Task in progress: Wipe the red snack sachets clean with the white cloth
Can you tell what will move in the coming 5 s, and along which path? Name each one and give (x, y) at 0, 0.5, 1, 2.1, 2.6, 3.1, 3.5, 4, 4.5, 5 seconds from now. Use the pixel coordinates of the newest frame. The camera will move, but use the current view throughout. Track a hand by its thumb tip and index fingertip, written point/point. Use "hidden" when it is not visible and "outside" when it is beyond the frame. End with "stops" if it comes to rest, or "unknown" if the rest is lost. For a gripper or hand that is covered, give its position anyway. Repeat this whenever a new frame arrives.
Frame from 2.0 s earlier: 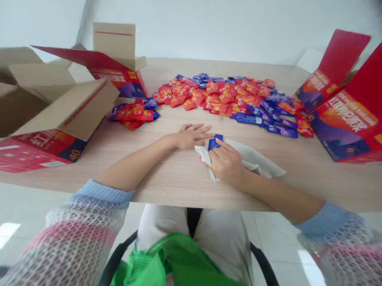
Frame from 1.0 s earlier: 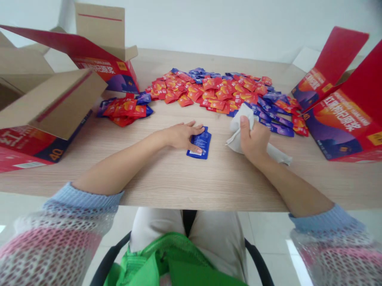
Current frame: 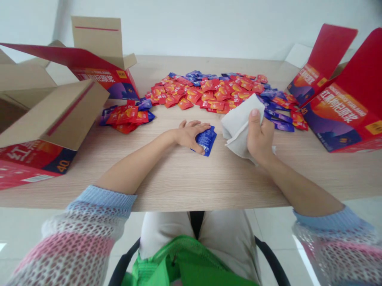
white cloth: (241, 127) (252, 109) (230, 136) (232, 134) (223, 137) (232, 130) (221, 140) (226, 135) (223, 143) (226, 136)
blue snack sachet: (205, 141) (207, 140) (199, 137) (201, 142) (195, 139) (203, 142) hidden hidden hidden (199, 149)
left hand: (204, 154)/(213, 127) (208, 154)/(210, 126) (203, 154)/(209, 124) (196, 153)/(207, 126) (192, 156)/(207, 130) (195, 153)/(206, 128) stops
right hand: (254, 114)/(249, 132) (262, 94)/(252, 107) (204, 157)/(196, 147) (208, 160)/(202, 135) (209, 164)/(196, 142) (210, 151)/(207, 128) (207, 174)/(193, 147) (214, 143)/(197, 135) (215, 164)/(193, 147) (214, 148)/(198, 138)

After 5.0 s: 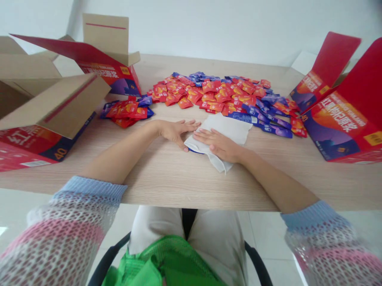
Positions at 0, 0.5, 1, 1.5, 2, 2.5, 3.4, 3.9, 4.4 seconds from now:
right hand: (208, 148)/(194, 138) (204, 167)/(190, 145) (205, 154)/(191, 142) (204, 154)/(196, 134) (198, 165)/(188, 144) (206, 145)/(195, 135) (206, 154)/(193, 144) (204, 167)/(192, 143) (202, 158)/(191, 141)

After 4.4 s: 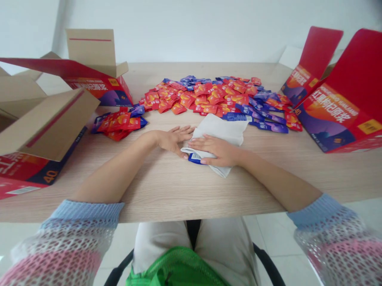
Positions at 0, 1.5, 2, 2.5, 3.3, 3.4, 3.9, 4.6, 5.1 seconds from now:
white cloth: (217, 137) hidden (228, 129) (222, 132) (215, 142) (216, 140) (220, 142) (218, 145) (218, 145)
blue snack sachet: (196, 156) (195, 152) (199, 140) (200, 144) (186, 138) (184, 139) (187, 139) (134, 114) (111, 111)
left hand: (186, 160)/(200, 136) (191, 138)/(188, 132) (201, 149)/(202, 139) (189, 134)/(192, 136) (190, 144)/(194, 142) (185, 141)/(192, 140) (188, 137)/(189, 142) (130, 109)/(133, 96) (124, 114)/(127, 109)

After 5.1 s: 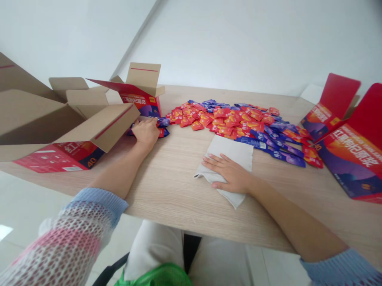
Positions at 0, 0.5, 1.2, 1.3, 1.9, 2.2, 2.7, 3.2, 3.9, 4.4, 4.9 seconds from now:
white cloth: (229, 164) (229, 165) (229, 164) (229, 164) (235, 155) (238, 149) (221, 164) (226, 159) (227, 156) (219, 165) (221, 162)
blue snack sachet: (146, 121) (151, 123) (154, 126) stops
red snack sachet: hidden hidden (198, 122) (199, 122) (203, 144) (201, 161) (204, 168) (206, 174) (206, 170) (205, 173) (205, 175)
left hand: (154, 124)/(157, 120) (159, 130)/(157, 131) (201, 132)/(200, 124) (203, 131)/(201, 123) (204, 161)/(206, 147) (202, 171)/(205, 150) (197, 169)/(208, 154) (198, 179)/(208, 155) (198, 182)/(208, 153) (197, 179)/(205, 155) (197, 182)/(207, 154)

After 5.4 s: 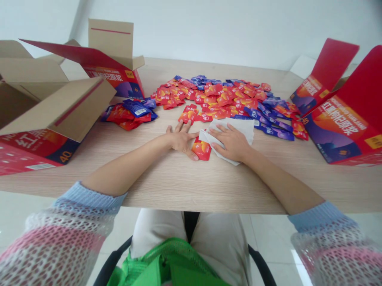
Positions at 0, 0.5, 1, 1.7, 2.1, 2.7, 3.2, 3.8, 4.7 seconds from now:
white cloth: (230, 137) (218, 146) (225, 138) (215, 146) (218, 145) (225, 148) (216, 159) (222, 149) (220, 153)
red snack sachet: (202, 148) (201, 148) (201, 148) (197, 148) (195, 148) (199, 148) (198, 148) (197, 147) (194, 150)
right hand: (212, 146)/(207, 132) (214, 162)/(194, 152) (223, 153)/(204, 143) (212, 165)/(192, 150) (223, 161)/(198, 159) (223, 148)/(206, 135) (217, 163)/(192, 155) (222, 147)/(202, 137) (221, 153)/(198, 144)

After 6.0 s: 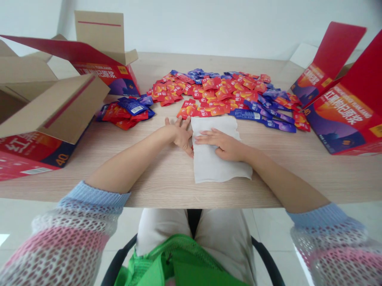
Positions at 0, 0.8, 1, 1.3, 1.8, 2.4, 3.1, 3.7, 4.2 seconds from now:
white cloth: (218, 149) (220, 149) (220, 154) (222, 147) (226, 144) (223, 154) (230, 144) (227, 148) (219, 158)
left hand: (193, 160)/(196, 132) (193, 159)/(201, 129) (193, 160)/(197, 132) (193, 160)/(199, 130) (192, 159)/(202, 126) (192, 160)/(199, 129) (192, 160)/(202, 127) (192, 159)/(201, 126) (189, 159)/(198, 129)
right hand: (220, 150)/(195, 143) (219, 155)/(199, 139) (218, 162)/(194, 150) (220, 150)/(198, 138) (221, 146)/(207, 130) (218, 160)/(198, 145) (219, 149)/(210, 129) (215, 160)/(206, 134) (208, 180)/(194, 150)

